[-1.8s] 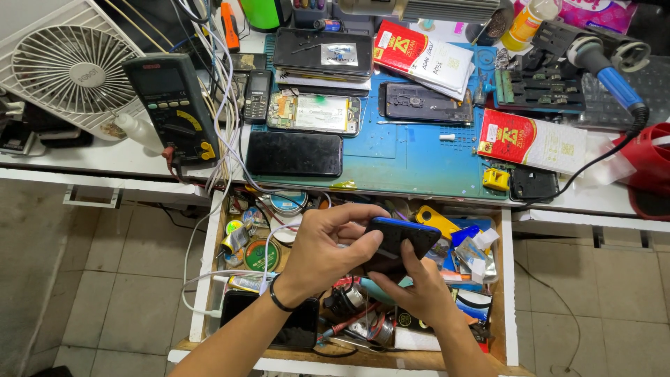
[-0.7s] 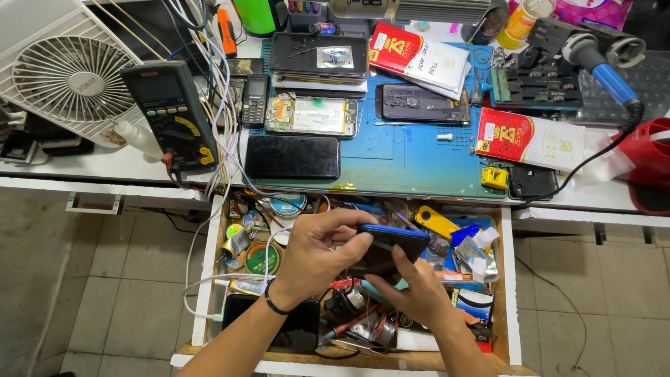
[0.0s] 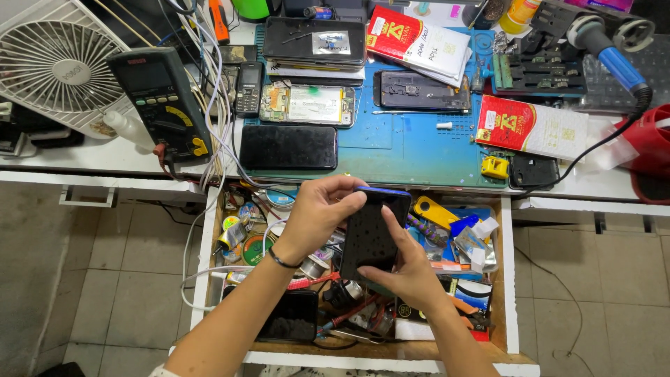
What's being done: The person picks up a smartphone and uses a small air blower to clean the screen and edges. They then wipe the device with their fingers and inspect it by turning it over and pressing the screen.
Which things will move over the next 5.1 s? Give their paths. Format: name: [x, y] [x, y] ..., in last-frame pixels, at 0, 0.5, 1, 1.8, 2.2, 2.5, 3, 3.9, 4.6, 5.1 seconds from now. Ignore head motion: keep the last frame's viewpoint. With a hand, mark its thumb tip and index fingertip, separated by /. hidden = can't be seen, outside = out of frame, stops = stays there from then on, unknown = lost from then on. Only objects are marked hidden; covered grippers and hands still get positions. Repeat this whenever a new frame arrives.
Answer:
blue-edged smartphone: [375, 234] [389, 218] [386, 215] [383, 207] [382, 210] [385, 214] [367, 244] [347, 252] stops
left hand: [363, 195]/[368, 193] [399, 175]/[396, 173] [345, 175]/[330, 149] [283, 218]/[284, 195] [286, 222]/[287, 200] [289, 226]/[290, 204] [336, 207]/[376, 216] [318, 202]/[377, 217] stops
right hand: [362, 270]/[384, 208] [373, 244]/[411, 181] [370, 234]/[416, 182] [376, 215]/[412, 177] [374, 220]/[410, 179] [377, 226]/[413, 182] [349, 284]/[396, 199] [342, 295]/[371, 205] [338, 295]/[369, 204] [336, 297]/[369, 205]

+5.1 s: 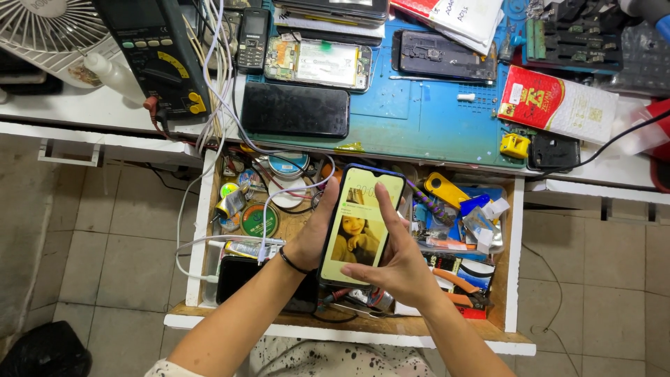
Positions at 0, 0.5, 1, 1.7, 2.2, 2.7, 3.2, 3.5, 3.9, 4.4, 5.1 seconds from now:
blue-edged smartphone: [361, 225] [362, 233] [363, 228] [376, 223] [392, 225] [392, 228] [386, 228] [379, 227] [372, 227] [371, 227] [392, 226]
left hand: [329, 177]/[395, 191] [330, 191]/[402, 221] [340, 183]/[393, 197] [367, 194]/[379, 163] [374, 217]/[387, 186] [377, 215]/[386, 204] [374, 209]/[383, 200] [368, 209]/[379, 197] [391, 221]/[401, 210] [392, 219]/[401, 209] [378, 214]/[398, 194]
right hand: [344, 271]/[384, 178] [347, 271]/[378, 203] [347, 269]/[385, 189] [353, 258]/[394, 195] [361, 256]/[398, 226] [362, 255]/[398, 234] [359, 257]/[392, 227] [356, 259]/[380, 222] [357, 256]/[362, 224] [355, 256]/[361, 229] [361, 260]/[401, 221]

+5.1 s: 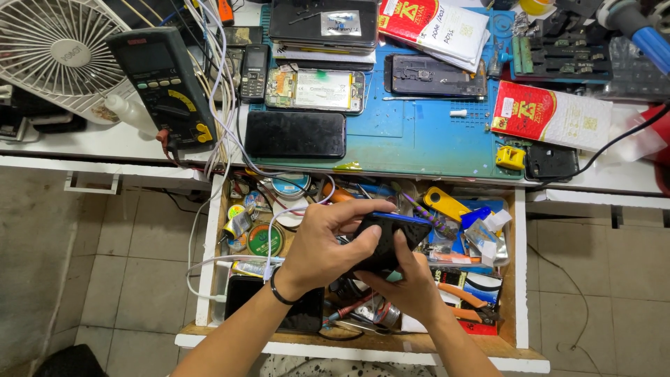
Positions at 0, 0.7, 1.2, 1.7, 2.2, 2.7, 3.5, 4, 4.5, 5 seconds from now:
blue-edged smartphone: [390, 240] [390, 244] [391, 246] [383, 261] [394, 253] [391, 260] [403, 222] [419, 201] [428, 194] [441, 194]
left hand: [374, 228]/[393, 209] [375, 228]/[391, 216] [376, 230]/[391, 219] [372, 265]/[394, 245] [367, 264]/[380, 183] [373, 269]/[373, 178] [356, 253]/[363, 164] [352, 207]/[339, 159] [348, 214]/[334, 174] [354, 218]/[347, 187]
right hand: [365, 275]/[400, 235] [367, 275]/[398, 241] [367, 275]/[395, 243] [369, 279]/[381, 264] [368, 286]/[406, 248] [376, 302]/[415, 222] [408, 233]/[415, 184] [422, 208]/[449, 189] [428, 197]/[462, 189] [422, 199]/[487, 177]

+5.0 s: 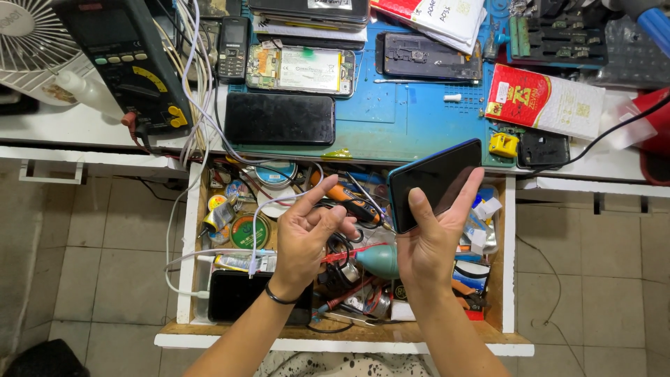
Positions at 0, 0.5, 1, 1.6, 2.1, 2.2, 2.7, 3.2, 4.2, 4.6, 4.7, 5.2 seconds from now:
blue-edged smartphone: [434, 184] [427, 187] [425, 193] [426, 201] [401, 201] [401, 201] [404, 202] [411, 203] [397, 206] [395, 206] stops
left hand: [343, 210]/[335, 177] [348, 213]/[344, 228] [366, 236]/[357, 179] [366, 226]/[327, 164] [366, 233]/[307, 170] [363, 233]/[307, 172] [355, 233]/[330, 164] [375, 212]/[378, 156] [411, 177]/[415, 160] [409, 176]/[412, 162] [415, 179]/[417, 152] [408, 162]/[414, 148]
right hand: [415, 191]/[482, 166] [415, 195]/[463, 160] [392, 217]/[481, 168] [391, 227]/[484, 184] [383, 228]/[445, 171] [382, 230]/[445, 173] [374, 231]/[453, 180] [372, 236]/[458, 183] [361, 241]/[437, 183] [359, 240]/[435, 179] [362, 237]/[437, 176] [358, 239]/[425, 178]

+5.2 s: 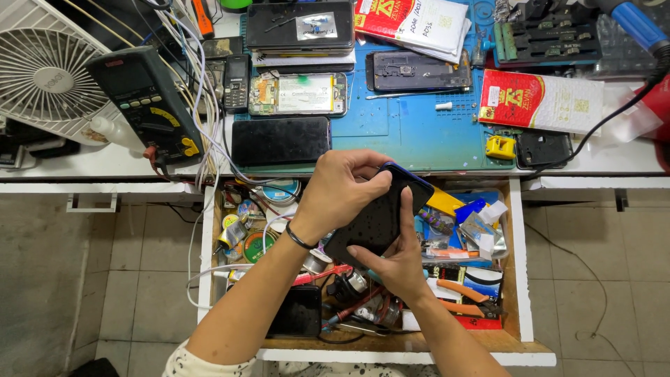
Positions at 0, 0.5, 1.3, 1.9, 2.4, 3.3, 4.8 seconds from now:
blue-edged smartphone: [379, 215] [384, 211] [408, 210] [385, 228] [384, 243] [383, 250] [362, 240]
left hand: [389, 174]/[395, 160] [400, 191]/[385, 141] [351, 230]/[355, 195] [365, 221]/[374, 181] [357, 237]/[367, 220] [361, 238]/[376, 228] [385, 215]/[393, 212]
right hand: [354, 250]/[414, 187] [357, 245]/[417, 181] [405, 229]/[434, 176] [356, 270]/[403, 217] [354, 267]/[385, 247] [356, 268]/[382, 254] [348, 272]/[350, 231]

